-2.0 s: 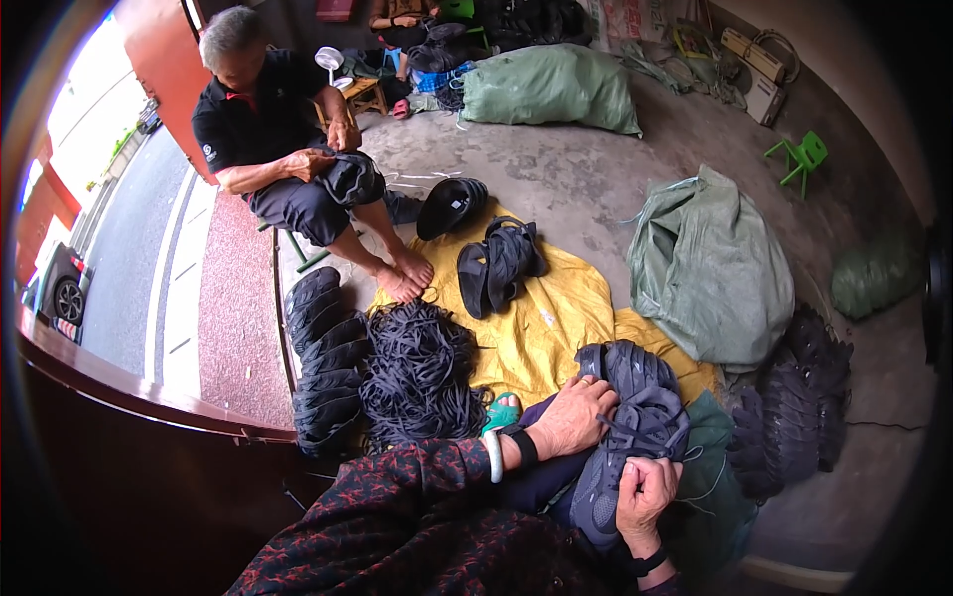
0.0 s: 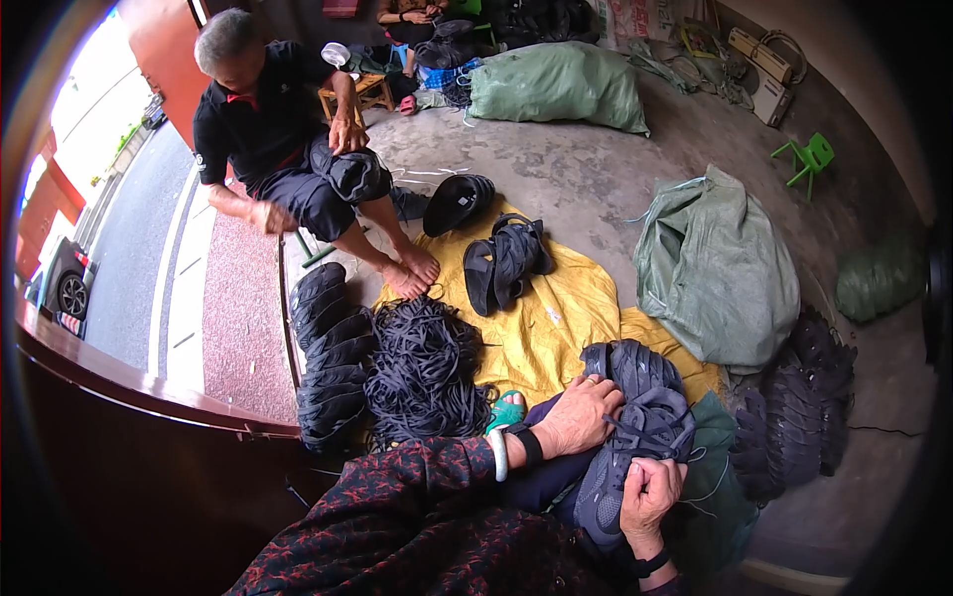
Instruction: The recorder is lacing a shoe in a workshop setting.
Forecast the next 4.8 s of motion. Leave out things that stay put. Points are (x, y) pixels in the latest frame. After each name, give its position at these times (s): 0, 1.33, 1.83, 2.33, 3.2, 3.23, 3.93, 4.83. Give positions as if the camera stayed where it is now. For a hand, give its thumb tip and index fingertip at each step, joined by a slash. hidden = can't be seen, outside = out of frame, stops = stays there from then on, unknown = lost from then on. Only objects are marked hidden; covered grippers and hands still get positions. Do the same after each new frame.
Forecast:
laced dark grey shoe upper: (633, 456) (625, 452) (623, 463) (617, 462) (619, 461) (618, 461) (598, 373) hidden
left hand: (616, 416)/(617, 403) (602, 402)/(605, 392) (601, 402)/(606, 392) (596, 401)/(604, 388) (637, 381)/(636, 366) (640, 381)/(638, 367) (624, 364)/(634, 358) (592, 366)/(590, 359)
right hand: (634, 466)/(636, 463) (629, 459)/(631, 459) (640, 491)/(645, 491) (667, 464)/(667, 458) (672, 464)/(668, 454) (671, 465)/(666, 454) (665, 469)/(664, 454) (661, 461)/(663, 424)

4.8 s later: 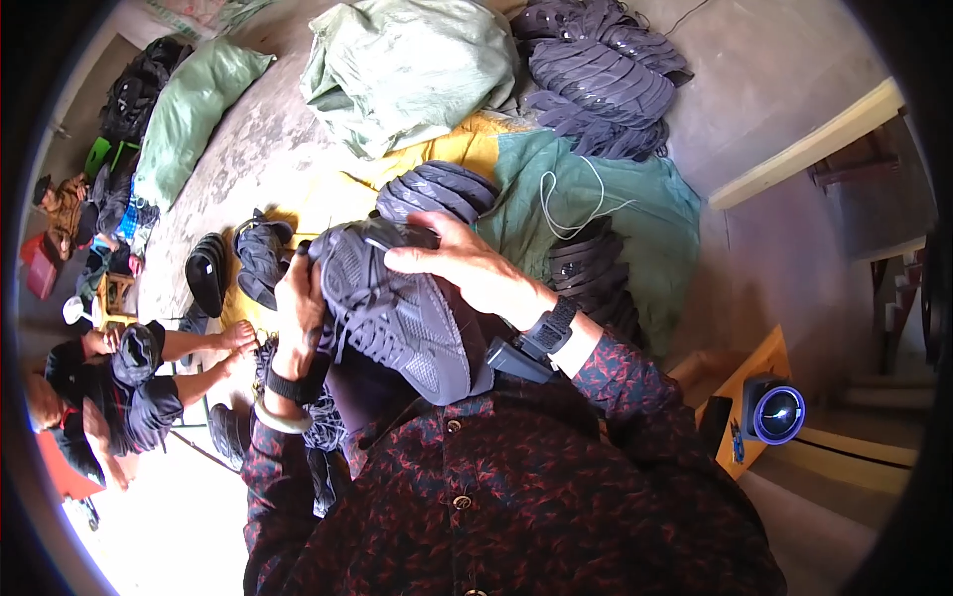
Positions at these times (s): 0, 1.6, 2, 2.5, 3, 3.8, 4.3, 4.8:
stack of laced dark grey shoe uppers: (399, 310) (544, 249) (544, 281) (527, 323) (533, 332) (535, 311) hidden hidden
left hand: (319, 260)/(317, 256) (350, 309)/(358, 273) (321, 338)/(328, 314) (322, 342)/(337, 326) (328, 348)/(341, 333) (335, 362)/(346, 341) (338, 372)/(348, 348) (353, 361)/(360, 336)
right hand: (392, 260)/(405, 221) (558, 272)/(564, 235) (547, 327)/(548, 322) (548, 361)/(553, 362) (550, 367)/(556, 366) (499, 245)/(501, 231) (474, 197)/(481, 171) (471, 225)/(471, 213)

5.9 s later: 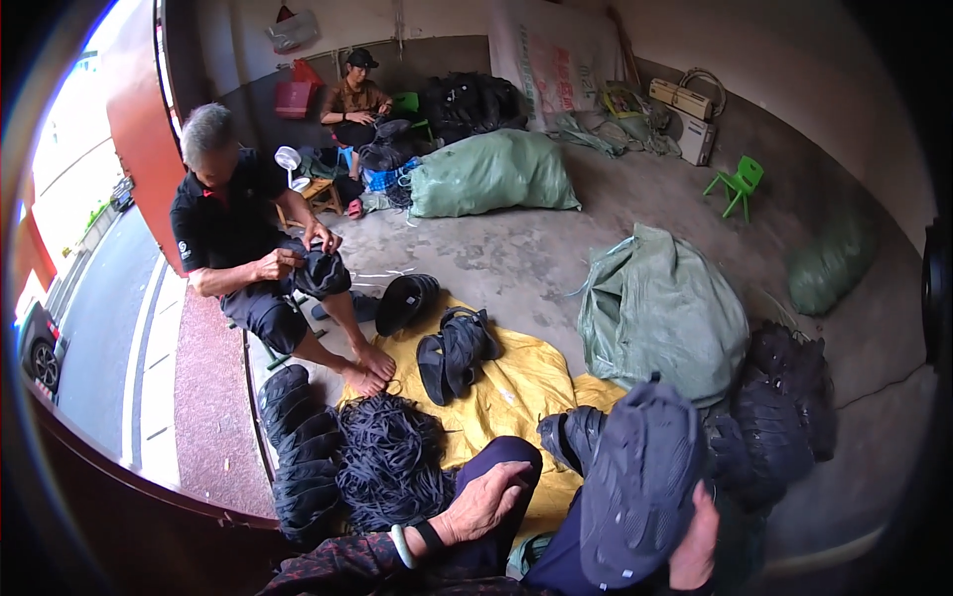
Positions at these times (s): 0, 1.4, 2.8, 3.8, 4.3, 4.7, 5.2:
stack of unlaced grey shoe uppers: (640, 484) (591, 517) (580, 519) (588, 522) (594, 519) (590, 517) (587, 516)
flat dark grey shoelace: hidden hidden hidden hidden (415, 460) (451, 446) (505, 503)
left hand: (518, 492)/(525, 467) (567, 508)/(589, 476) (566, 478)/(570, 460) (423, 479)/(426, 462) (424, 468)/(422, 461) (469, 457)/(468, 456) outside
right hand: (699, 483)/(677, 467) (600, 513)/(644, 474) (596, 513)/(636, 476) (606, 543)/(639, 507) (605, 548)/(635, 514) (605, 544)/(626, 520) (594, 546)/(550, 553)

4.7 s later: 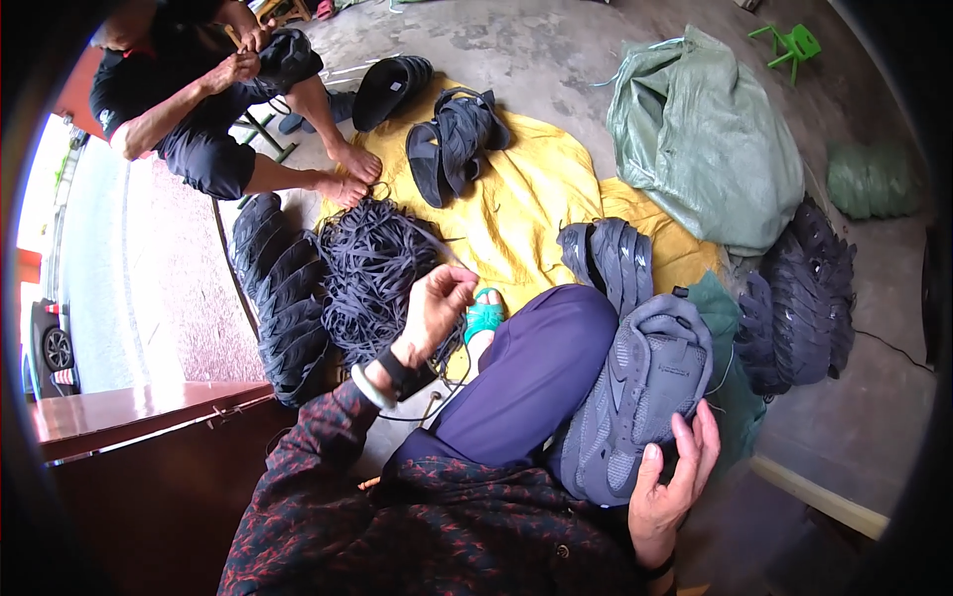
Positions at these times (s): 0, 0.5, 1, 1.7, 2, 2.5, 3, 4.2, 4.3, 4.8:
flat dark grey shoelace: (451, 268) (534, 384) (684, 398) (668, 455) (662, 449) (616, 415) (535, 446) (672, 452) (670, 457) (654, 449)
left hand: (476, 283)/(474, 281) (620, 536)/(643, 535) (529, 473)/(535, 466) (414, 403)/(418, 399) (387, 394)/(387, 384) (290, 351)/(288, 347) (242, 334)/(240, 332) (633, 449)/(659, 395) (642, 448)/(668, 414) (610, 445)/(599, 436)
right hand: (654, 445)/(684, 415) (656, 475)/(589, 461) (780, 445)/(774, 421) (840, 422)/(848, 400) (858, 417)/(865, 397) (911, 372)/(918, 349) (862, 444)/(864, 434) (686, 461)/(703, 401) (680, 468)/(695, 407) (696, 465)/(698, 439)

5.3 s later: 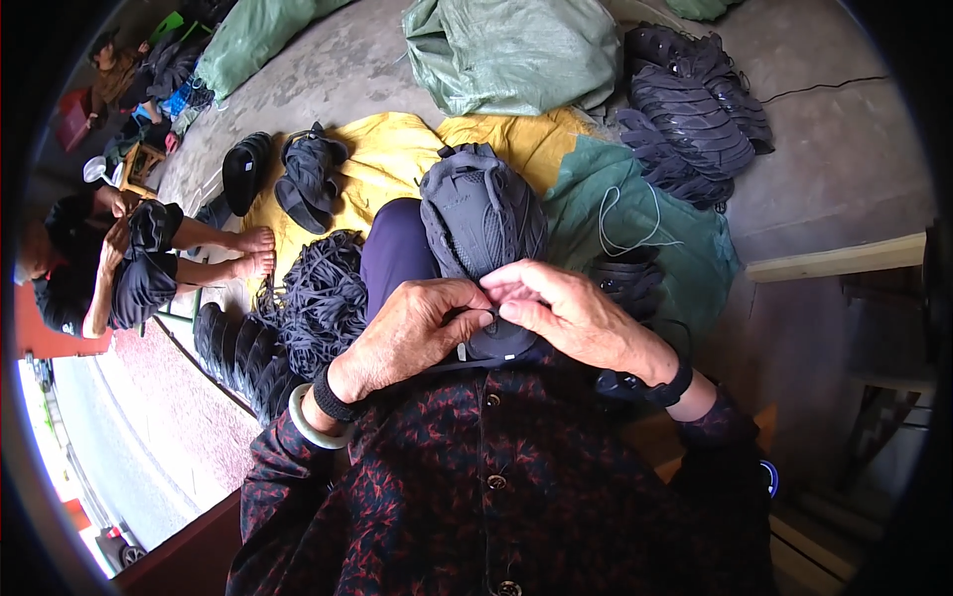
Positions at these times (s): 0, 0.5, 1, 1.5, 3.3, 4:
flat dark grey shoelace: (494, 313) (495, 310) (490, 310) (487, 289) (489, 275) (487, 271)
left hand: (487, 322)/(484, 316) (479, 320)/(475, 313) (471, 318)/(468, 312) (467, 294)/(461, 283) (470, 212)/(458, 186) (467, 279)/(461, 263)
right hand: (503, 314)/(489, 290) (512, 311)/(507, 299) (507, 314)/(503, 306) (511, 293)/(514, 288) (512, 263)/(514, 260) (515, 266)/(510, 257)

